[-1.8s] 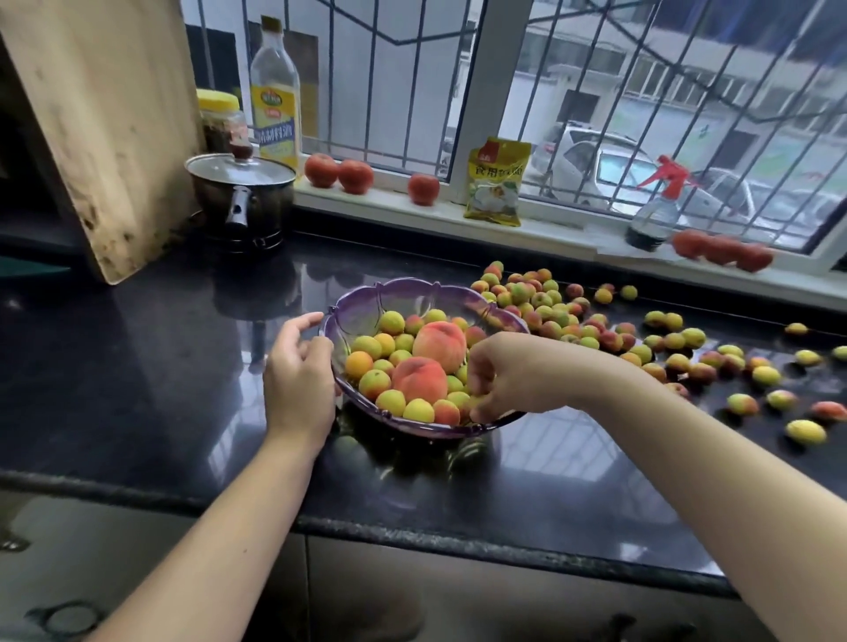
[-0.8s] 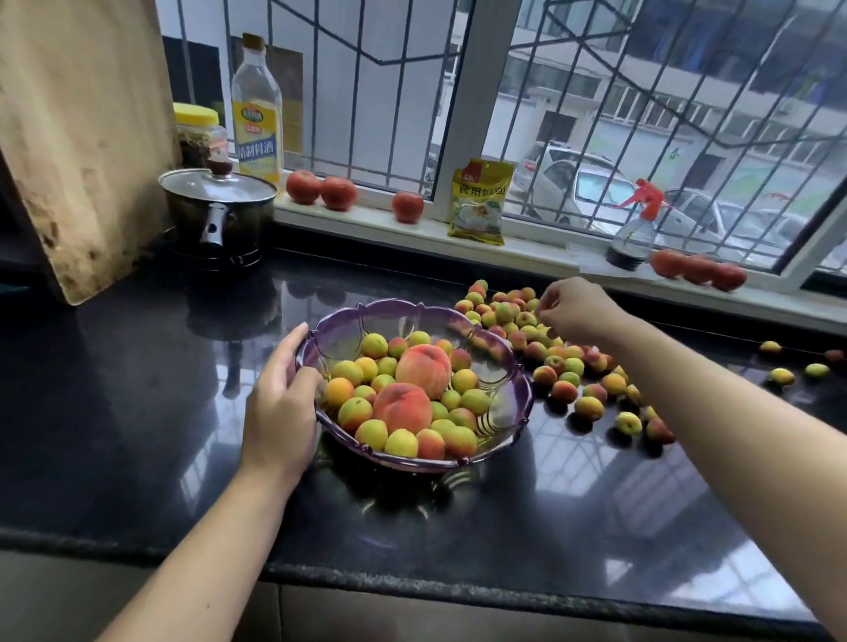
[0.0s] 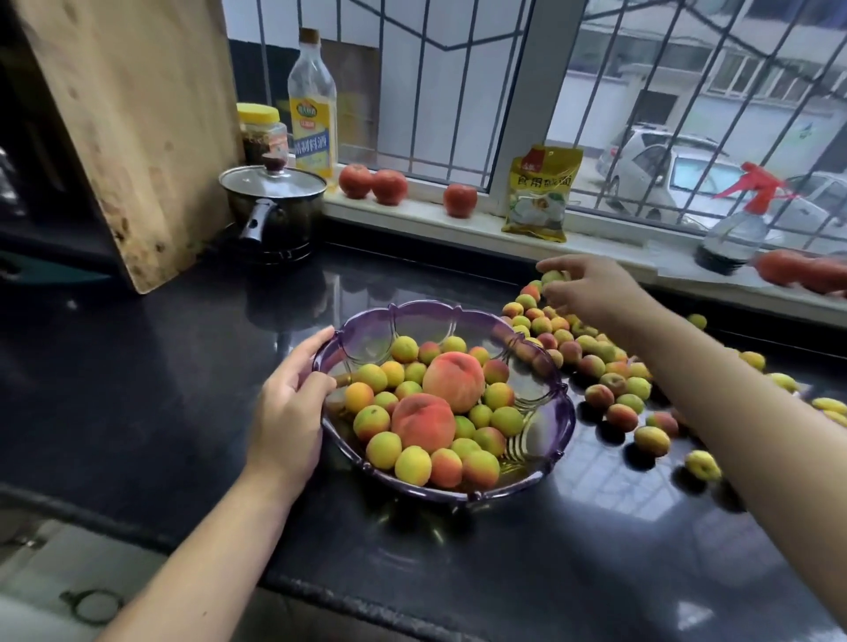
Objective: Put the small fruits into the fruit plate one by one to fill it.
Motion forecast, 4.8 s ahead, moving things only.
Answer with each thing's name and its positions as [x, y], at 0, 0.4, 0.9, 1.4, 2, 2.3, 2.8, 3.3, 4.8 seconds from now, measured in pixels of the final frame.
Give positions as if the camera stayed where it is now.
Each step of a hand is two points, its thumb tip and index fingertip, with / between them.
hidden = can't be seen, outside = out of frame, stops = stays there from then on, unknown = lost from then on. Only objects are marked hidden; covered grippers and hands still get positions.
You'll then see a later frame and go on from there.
green creased small fruit: [552, 279] [435, 311] [420, 328] stops
green and red small fruit: hidden hidden hidden hidden hidden [529, 291] [424, 341] [375, 350] [375, 351]
left hand: [328, 381]/[341, 334] [327, 381]/[334, 337] [330, 383]/[336, 337] [319, 364]/[340, 337] stops
right hand: [541, 288]/[534, 262] [429, 323]/[416, 303] [416, 332]/[401, 319] [573, 313]/[567, 313] [537, 324]/[541, 317] [533, 285]/[544, 275] [417, 346]/[403, 318] [380, 343]/[370, 333] [504, 319]/[503, 313]

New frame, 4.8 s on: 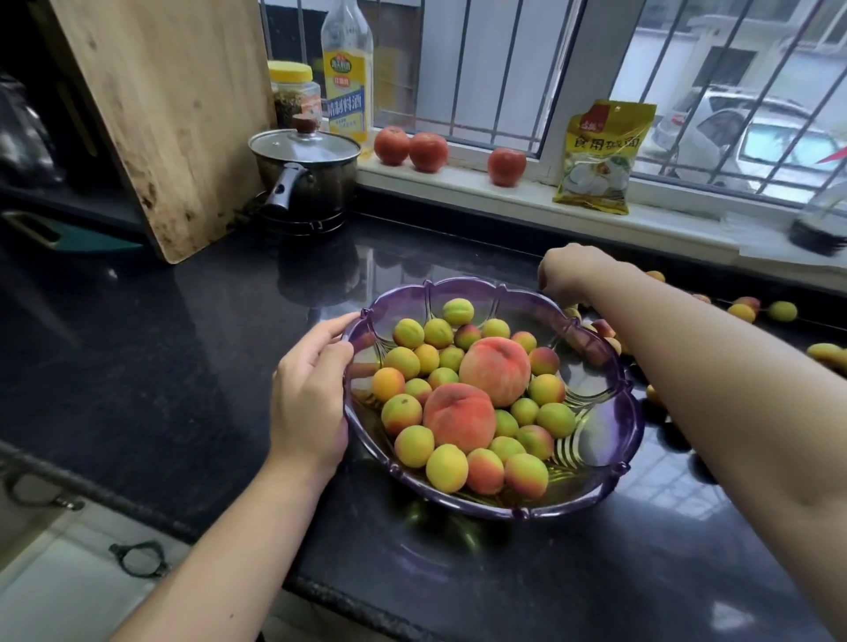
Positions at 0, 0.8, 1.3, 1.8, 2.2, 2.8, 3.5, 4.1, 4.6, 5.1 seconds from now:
yellow small fruit: hidden hidden hidden hidden hidden [604, 290] [512, 311] [523, 317] stops
right hand: [551, 300]/[550, 294] [486, 304]/[484, 277] [476, 310]/[469, 286] [611, 297]/[595, 294] [554, 320]/[562, 308] [591, 302]/[572, 273] [519, 318]/[509, 303] [610, 290]/[598, 287] [577, 309]/[575, 294] [594, 314]/[576, 285]

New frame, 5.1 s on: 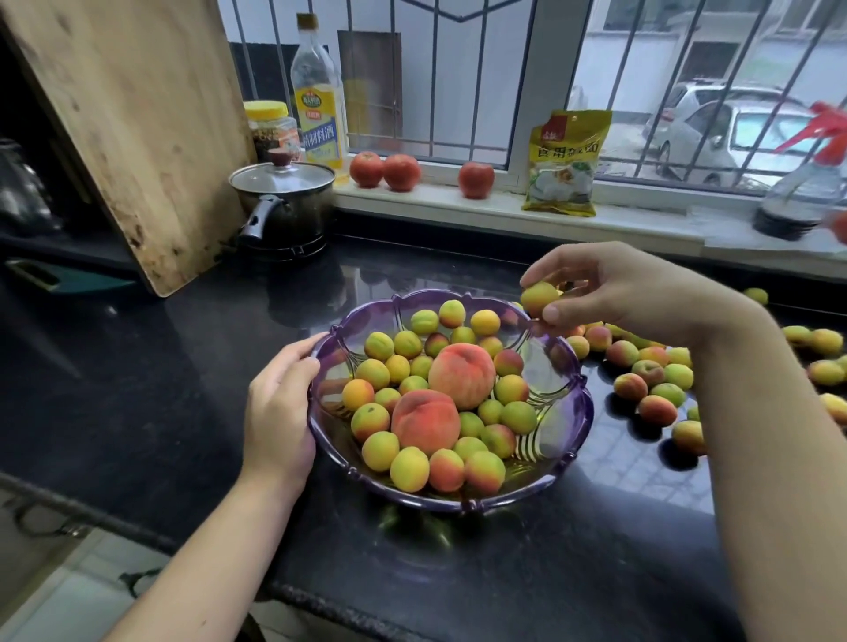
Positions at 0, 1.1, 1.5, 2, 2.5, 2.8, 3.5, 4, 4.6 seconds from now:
yellow-green small fruit: [539, 298] [528, 368] [528, 371] [536, 365] stops
green and red small fruit: hidden hidden hidden hidden [628, 389] [610, 368] [525, 315] [513, 339] [511, 331]
right hand: [542, 315]/[522, 289] [546, 363]/[522, 342] [543, 364]/[523, 347] [553, 359]/[525, 334] [622, 388]/[614, 371] [594, 356]/[593, 348] [523, 320]/[509, 304] [515, 323]/[517, 328] [594, 319]/[583, 318]

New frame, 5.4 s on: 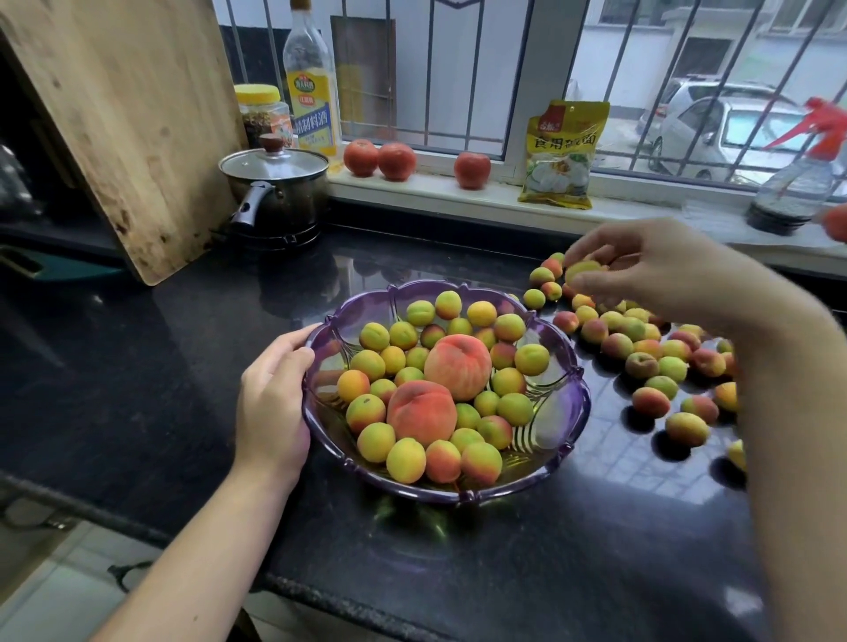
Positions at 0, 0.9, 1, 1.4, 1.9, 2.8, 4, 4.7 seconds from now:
yellow and red small fruit: [584, 274] [543, 366] stops
orange and red small fruit: [650, 402] [650, 402] [650, 402] [660, 396] [663, 347] [547, 398] stops
yellow blushed small fruit: [686, 429] [686, 429] [686, 429] hidden hidden hidden [650, 404] [574, 353]
left hand: [303, 347]/[332, 329] [300, 350]/[325, 314] [305, 354]/[332, 309] [337, 367]/[359, 319] [330, 360]/[348, 317] [337, 361]/[347, 313] [342, 359]/[356, 315] [338, 362]/[348, 312]
right hand: [565, 280]/[557, 265] [590, 290]/[604, 290] [636, 309]/[645, 310] [638, 385]/[649, 386] [643, 354]/[663, 319] [540, 392]/[537, 378] [649, 400]/[657, 382] [563, 362]/[545, 332]

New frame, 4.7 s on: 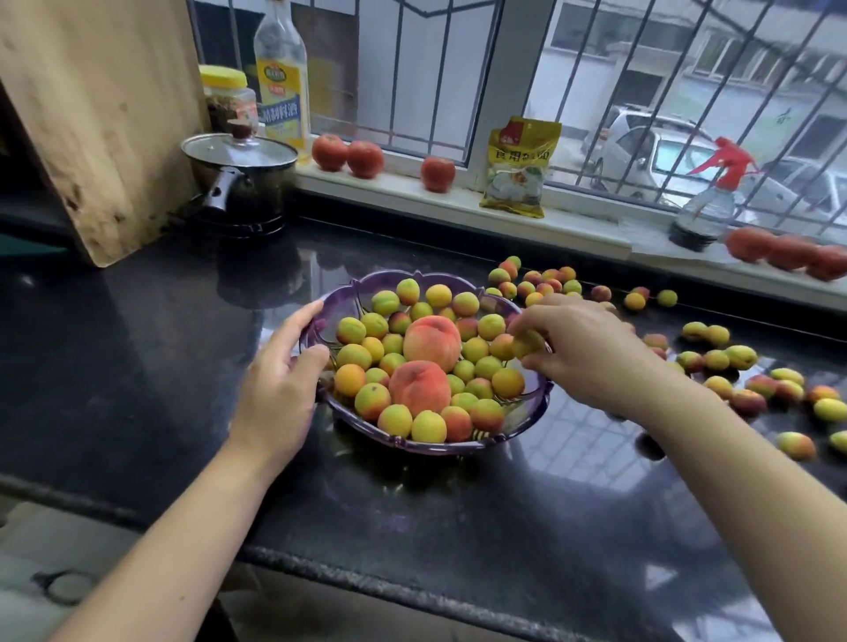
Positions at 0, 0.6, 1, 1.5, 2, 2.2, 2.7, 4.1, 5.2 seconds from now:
yellow blushed small fruit: [528, 344] [518, 354] [511, 391] [506, 394] [518, 394] stops
red and green small fruit: hidden hidden hidden hidden hidden hidden [597, 366] [523, 335] [523, 335]
right hand: [520, 350]/[505, 324] [517, 361]/[492, 339] [504, 386]/[496, 373] [506, 385]/[495, 371] [624, 389]/[627, 384] [623, 402]/[622, 382] [598, 373]/[599, 343] [645, 324]/[631, 315] [570, 341]/[569, 316]

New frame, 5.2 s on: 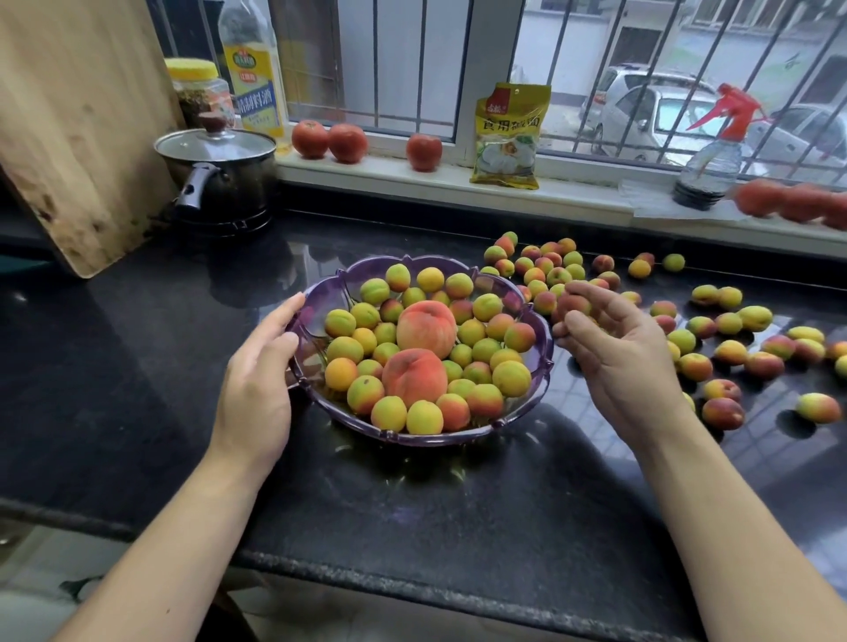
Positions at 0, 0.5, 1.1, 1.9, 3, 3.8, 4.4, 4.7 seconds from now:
purple fruit plate: [421, 348] [435, 360] [431, 361] [455, 358] [447, 356] [451, 360] [459, 355] [470, 356]
dark red and green small fruit: [572, 307] [533, 305] [508, 419] [575, 361] stops
green small fruit: hidden hidden hidden hidden [644, 331] [578, 374] [610, 352] [610, 352]
left hand: [287, 335]/[316, 297] [291, 339]/[301, 303] [294, 337]/[304, 303] [359, 383]/[346, 315] [331, 306]/[352, 292] [325, 326]/[338, 291] [327, 340]/[336, 277] [337, 385]/[313, 319]
right hand: [570, 316]/[566, 289] [536, 311]/[518, 284] [506, 412]/[487, 405] [655, 328]/[636, 324] [619, 320]/[600, 305] [539, 381]/[507, 363] [677, 327]/[667, 322] [687, 387]/[687, 375]

